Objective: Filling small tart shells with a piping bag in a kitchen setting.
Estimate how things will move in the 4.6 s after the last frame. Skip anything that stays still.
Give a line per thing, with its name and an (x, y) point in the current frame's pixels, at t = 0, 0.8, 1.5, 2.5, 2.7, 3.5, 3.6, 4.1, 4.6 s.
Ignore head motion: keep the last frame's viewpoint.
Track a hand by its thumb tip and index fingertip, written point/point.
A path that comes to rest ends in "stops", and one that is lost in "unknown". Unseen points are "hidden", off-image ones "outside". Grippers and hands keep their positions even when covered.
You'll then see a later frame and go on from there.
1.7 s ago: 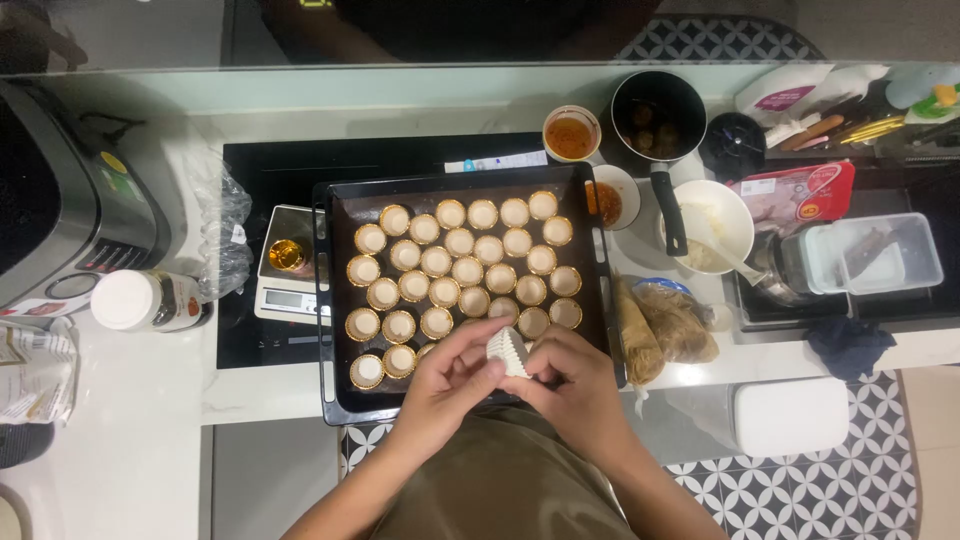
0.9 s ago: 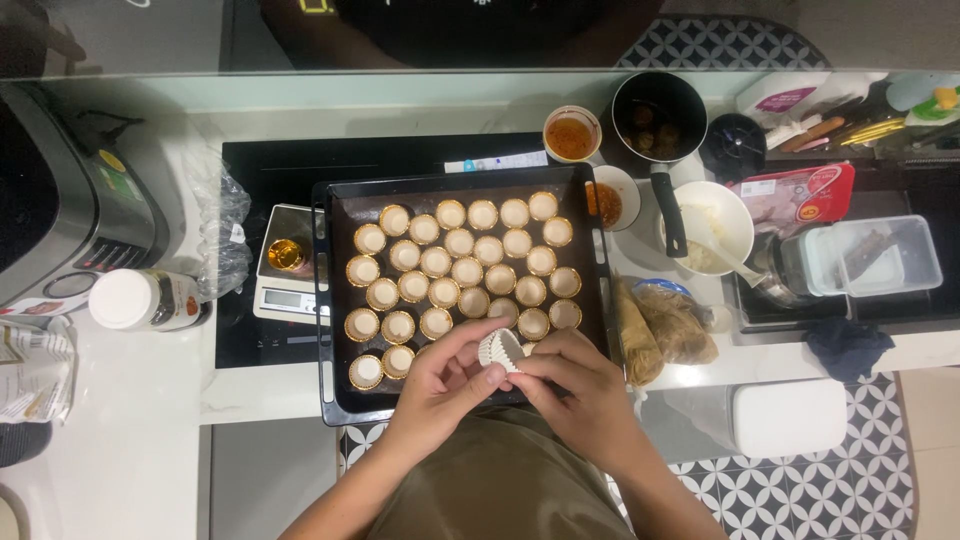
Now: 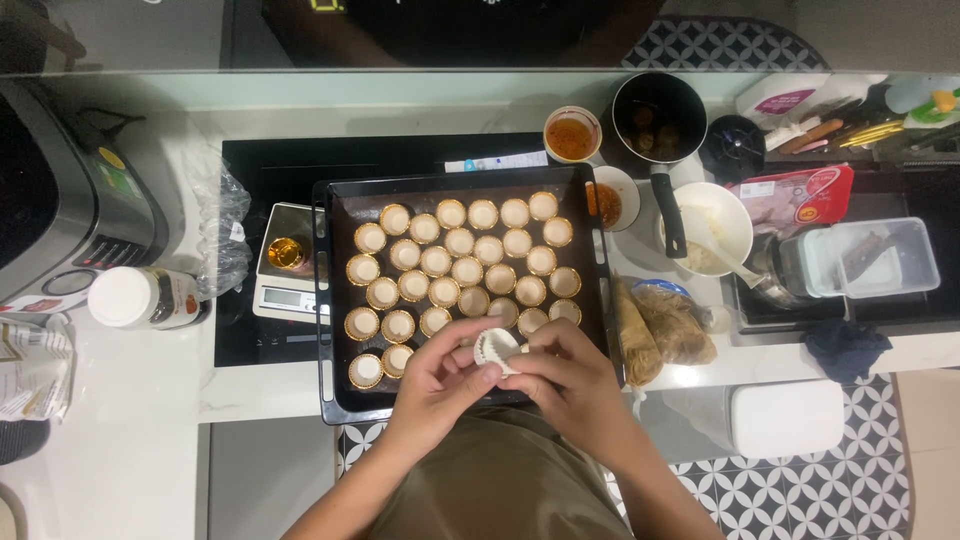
stack of white paper liners: (498, 351) (504, 360) (508, 370) (500, 364) (500, 366) (503, 367) (501, 366) (500, 367) (508, 365)
left hand: (494, 369)/(499, 323) (504, 380)/(504, 371) (506, 392)/(504, 379) (506, 390)/(497, 371) (507, 391)/(499, 372) (508, 387)/(502, 370) (506, 387)/(502, 368) (508, 388)/(502, 368) (505, 387)/(502, 376)
right hand: (508, 383)/(511, 364) (518, 381)/(502, 330) (518, 408)/(500, 338) (519, 399)/(511, 344) (523, 394)/(517, 344) (526, 391)/(522, 350) (519, 392)/(520, 351) (520, 396)/(520, 352) (510, 405)/(500, 350)

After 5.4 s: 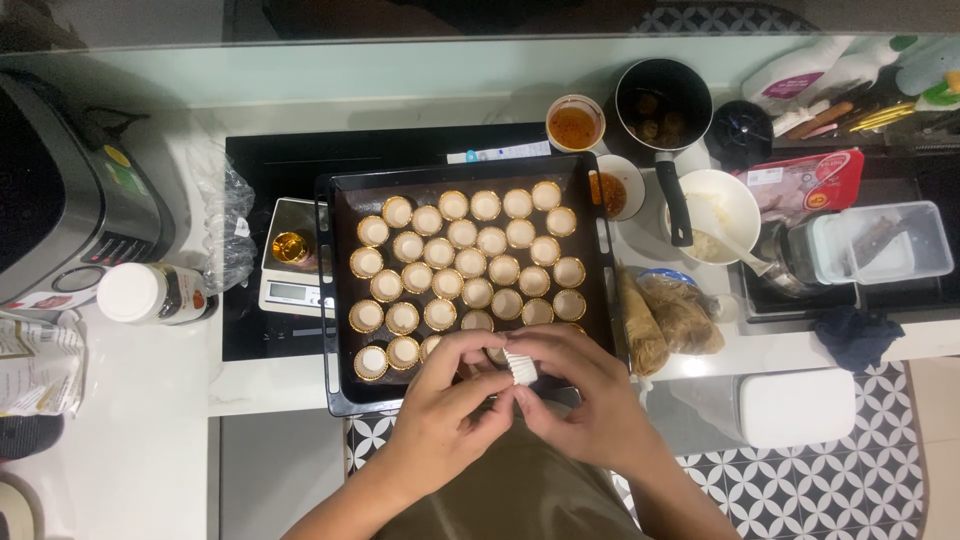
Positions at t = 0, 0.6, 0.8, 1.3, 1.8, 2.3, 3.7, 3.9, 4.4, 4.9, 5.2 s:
stack of white paper liners: (516, 366) (512, 370) (516, 369) (463, 347) (467, 352) (479, 358) (750, 345) (744, 349) (745, 365) stops
single white paper liner: hidden hidden hidden (613, 333) (571, 348) (571, 346) (565, 365) stops
piping bag of tan batter: (643, 330) (643, 330) (643, 330) (643, 330) (643, 330) (643, 330) (643, 330) (643, 330) (629, 347) outside hidden
left hand: (512, 399)/(512, 376) (512, 397)/(501, 387) (503, 394)/(493, 382) (447, 365)/(442, 366) (455, 367)/(448, 368) (469, 375)/(459, 376) outside/(517, 524) (452, 417)/(465, 389) (456, 397)/(463, 385) (516, 401)/(529, 365) (514, 374)/(534, 344)
right hand: (521, 395)/(513, 343) (515, 390)/(515, 343) (524, 383)/(521, 342) (611, 328)/(597, 306) (578, 343)/(587, 325) (552, 385)/(565, 352) (738, 348)/(763, 330) (726, 362)/(748, 320) (625, 368)/(652, 328) (687, 461)/(706, 414) (575, 472)/(601, 450)

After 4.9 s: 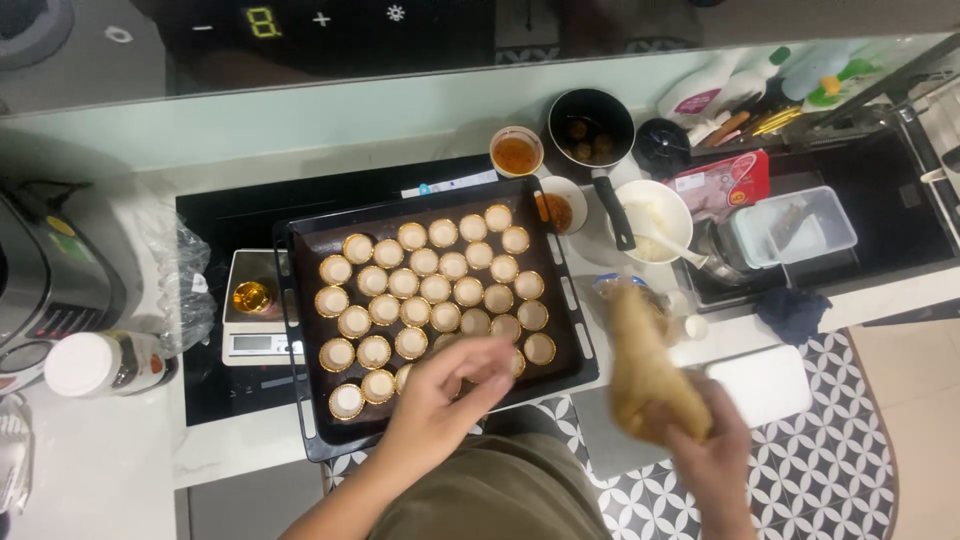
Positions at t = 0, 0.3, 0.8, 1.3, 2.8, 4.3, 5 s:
piping bag of tan batter: (648, 375) hidden hidden outside outside outside outside
left hand: (505, 384)/(511, 350) (500, 349)/(514, 320) (489, 374)/(485, 369) (519, 400)/(521, 394) (666, 348)/(658, 340) (704, 395)/(674, 340) (744, 445)/(674, 317)
right hand: (668, 424)/(675, 378) (570, 452)/(590, 427) (558, 467)/(520, 404) (546, 484)/(513, 421) (671, 396)/(634, 361) (679, 363)/(661, 345) (688, 389)/(669, 326)

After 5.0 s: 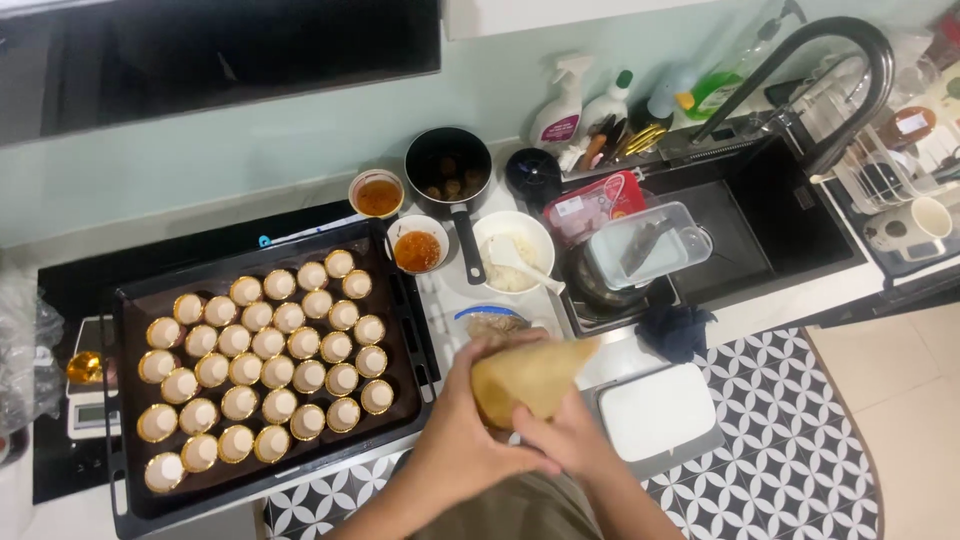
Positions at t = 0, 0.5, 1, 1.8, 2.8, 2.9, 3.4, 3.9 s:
piping bag of tan batter: (528, 380) (543, 386) (550, 397) (369, 394) (705, 385) (746, 373) (740, 305) (748, 293)
left hand: (557, 466)/(494, 338) (522, 447)/(539, 378) (538, 491)/(519, 364) (203, 368)/(297, 421) (628, 387)/(640, 382) (656, 358)/(661, 354) (619, 132)/(628, 129) (595, 126)/(590, 116)
right hand: (516, 410)/(516, 346) (627, 319)/(576, 325) (627, 281)/(614, 324) (525, 367)/(510, 366) (794, 389)/(747, 368) (807, 374)/(768, 360) (769, 308)/(765, 301) (762, 289)/(757, 278)

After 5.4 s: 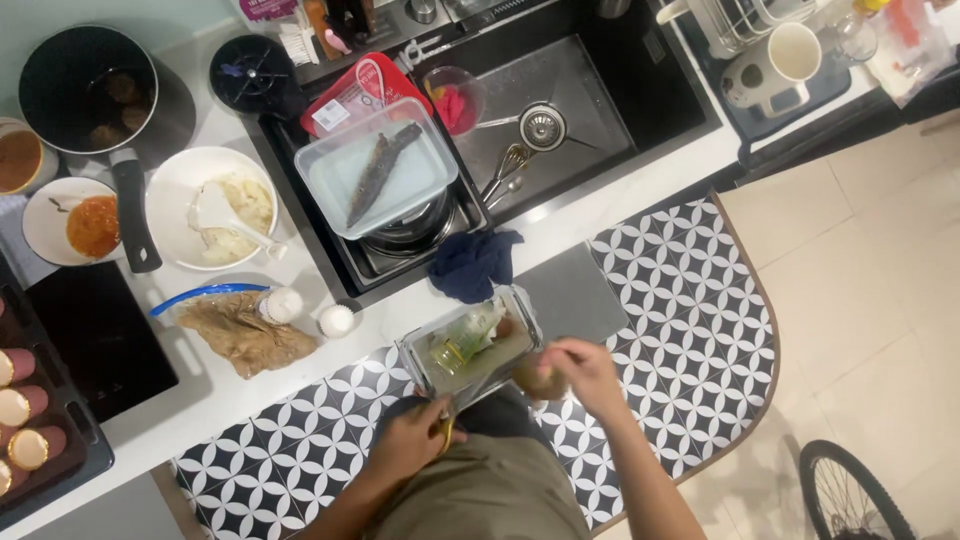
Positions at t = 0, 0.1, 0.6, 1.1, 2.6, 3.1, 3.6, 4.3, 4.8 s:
piping bag of tan batter: (540, 376) (529, 384) (524, 387) (524, 387) outside outside outside outside outside
gold-handled scissors: (449, 422) (438, 413) (467, 388) (461, 394) (406, 330) stops
left hand: (457, 435)/(450, 396) (448, 417)/(445, 383) (465, 399)/(469, 383) (466, 410)/(473, 398) (77, 507)/(203, 461) outside outside outside outside
right hand: (549, 355)/(543, 364) (525, 358)/(521, 368) (500, 356)/(497, 365) (496, 362)/(495, 372) outside unknown

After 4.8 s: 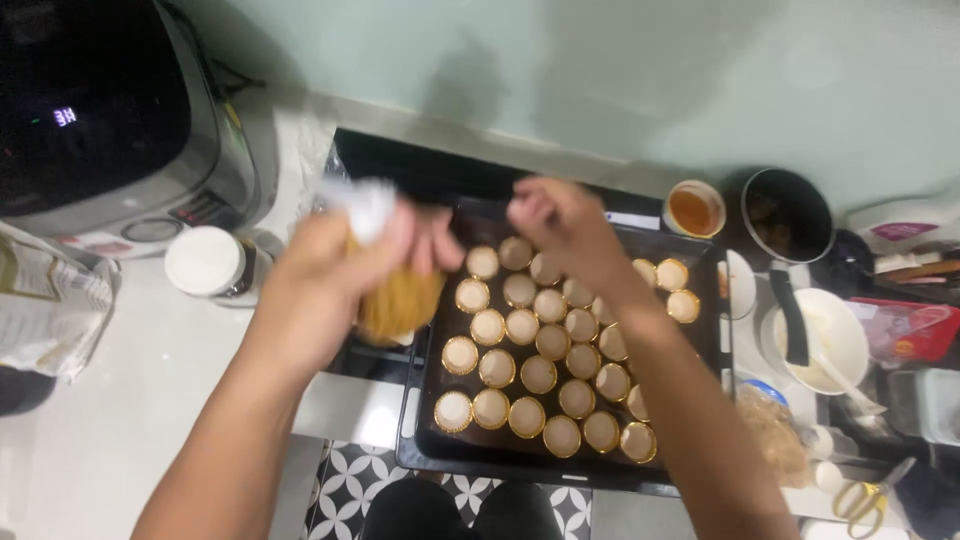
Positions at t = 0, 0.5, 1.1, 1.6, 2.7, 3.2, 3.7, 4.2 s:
piping bag of tan batter: (393, 285) (504, 200) (512, 216) (513, 223) hidden (485, 230) (492, 237) (496, 240)
left hand: (409, 213)/(418, 261) (496, 137)/(501, 164) (518, 150)/(518, 186) (524, 154)/(525, 190) unknown
right hand: (515, 212)/(518, 190) (553, 139)/(520, 171) (542, 147)/(511, 186) (534, 151)/(516, 186) (544, 234)/(530, 214) (510, 166)/(499, 202) (501, 199)/(497, 177) (491, 197)/(495, 184)

